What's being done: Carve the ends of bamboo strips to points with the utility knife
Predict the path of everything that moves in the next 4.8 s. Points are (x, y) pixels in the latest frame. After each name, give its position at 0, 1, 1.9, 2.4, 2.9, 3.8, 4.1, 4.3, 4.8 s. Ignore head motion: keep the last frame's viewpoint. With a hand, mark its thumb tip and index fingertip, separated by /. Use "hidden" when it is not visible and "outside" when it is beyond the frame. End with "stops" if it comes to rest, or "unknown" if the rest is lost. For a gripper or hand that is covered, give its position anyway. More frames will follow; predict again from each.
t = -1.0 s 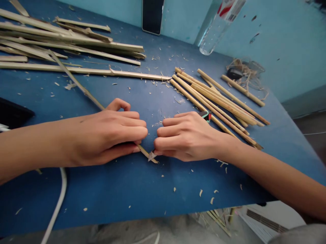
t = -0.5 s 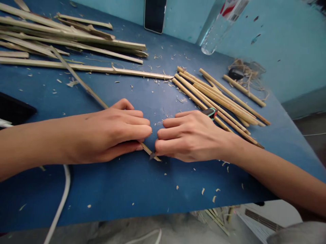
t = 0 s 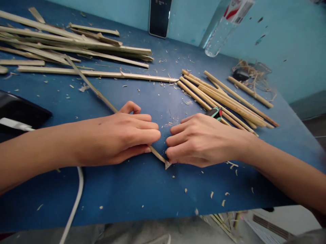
flat pointed bamboo strip: (115, 111) (125, 103) stops
green and black utility knife: (195, 137) (198, 127) (194, 133) (193, 134) (195, 134) (198, 136) (198, 137) (196, 135) (199, 137)
left hand: (151, 142)/(136, 151) (148, 138)/(170, 139) (154, 137)/(159, 146) (156, 139)/(151, 149) (154, 138)/(149, 148) (154, 138)/(149, 148) (154, 138)/(151, 148) (155, 138)/(150, 149) (155, 138)/(147, 148)
right hand: (169, 161)/(178, 158) (172, 139)/(176, 132) (169, 149)/(176, 145) (169, 154)/(176, 149) (170, 153)/(175, 146) (173, 158)/(182, 155) (173, 156)/(184, 151) (171, 149)/(179, 146) (172, 161)/(182, 153)

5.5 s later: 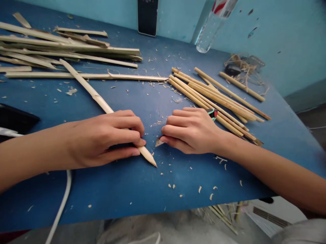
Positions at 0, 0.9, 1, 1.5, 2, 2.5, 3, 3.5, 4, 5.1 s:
green and black utility knife: (187, 127) (179, 130) (184, 126) (187, 130) (179, 137) (178, 139) (180, 140) (175, 139) (179, 139) (174, 138)
left hand: (138, 145)/(144, 150) (137, 147)/(144, 150) (137, 146)/(144, 150) (137, 146)/(141, 152) (139, 146)/(131, 153) (139, 149)/(127, 153) (141, 149)/(127, 151) (140, 146)/(126, 153) (139, 146)/(128, 153) (138, 147)/(124, 152)
right hand: (160, 140)/(166, 135) (163, 139)/(161, 124) (163, 137)/(163, 127) (164, 143)/(165, 141) (152, 159)/(159, 152) (150, 158)/(152, 153) (150, 163)/(157, 158) (147, 160)/(151, 154) (150, 162)/(156, 155) (145, 161)/(148, 156)

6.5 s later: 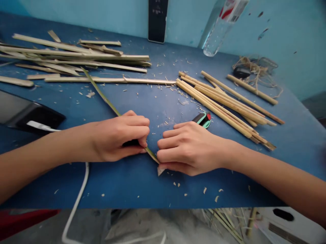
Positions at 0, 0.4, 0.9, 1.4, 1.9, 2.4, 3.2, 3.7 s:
flat pointed bamboo strip: (118, 113) (120, 109) (105, 118) (124, 114) (127, 107) (121, 144) (159, 118) (160, 118)
green and black utility knife: (185, 142) (197, 119) (195, 119) (196, 116) (195, 116) (183, 113) stops
left hand: (145, 143)/(140, 150) (151, 142)/(155, 142) (116, 108)/(134, 107) (130, 122)/(137, 126) (126, 124)/(138, 127) (129, 153)/(131, 156) (130, 136)/(136, 91) (130, 135)/(130, 95)
right hand: (159, 167)/(170, 161) (171, 121)/(171, 120) (170, 122)/(167, 119) (169, 124)/(164, 122) (169, 124)/(162, 119) (195, 111)/(185, 104) (216, 117)/(213, 106) (214, 117)/(213, 106)

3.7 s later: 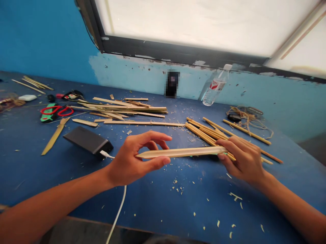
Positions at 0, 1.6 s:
flat pointed bamboo strip: (181, 152) (186, 144)
left hand: (169, 162)/(173, 143) (142, 132)/(142, 131)
right hand: (218, 153)/(216, 145) (225, 156)/(225, 154)

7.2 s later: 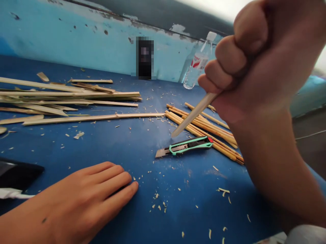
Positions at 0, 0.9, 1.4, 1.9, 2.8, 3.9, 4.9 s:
flat pointed bamboo strip: (224, 83) outside hidden hidden hidden (162, 240) (139, 236)
green and black utility knife: (185, 146) (185, 146) (185, 146) (185, 146) (185, 146) (202, 202) (189, 205)

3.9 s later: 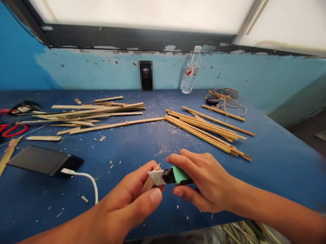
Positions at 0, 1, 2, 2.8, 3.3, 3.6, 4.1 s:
flat pointed bamboo strip: (149, 183) (139, 188) (140, 184) (141, 190) (141, 185) (140, 183) (105, 204)
green and black utility knife: (186, 176) (177, 180) (179, 179) (179, 183) (183, 148) (183, 149) (182, 152)
left hand: (163, 188)/(164, 196) (158, 181)/(150, 210) (149, 182)/(157, 187) (157, 182)/(154, 206) (145, 179)/(157, 177) (144, 177)/(152, 171) (132, 121)/(141, 117)
right hand: (174, 195)/(167, 163) (159, 191)/(162, 169) (164, 190)/(164, 171) (164, 198)/(164, 176) (174, 152)/(178, 145) (174, 152)/(178, 146) (172, 154)/(176, 147)

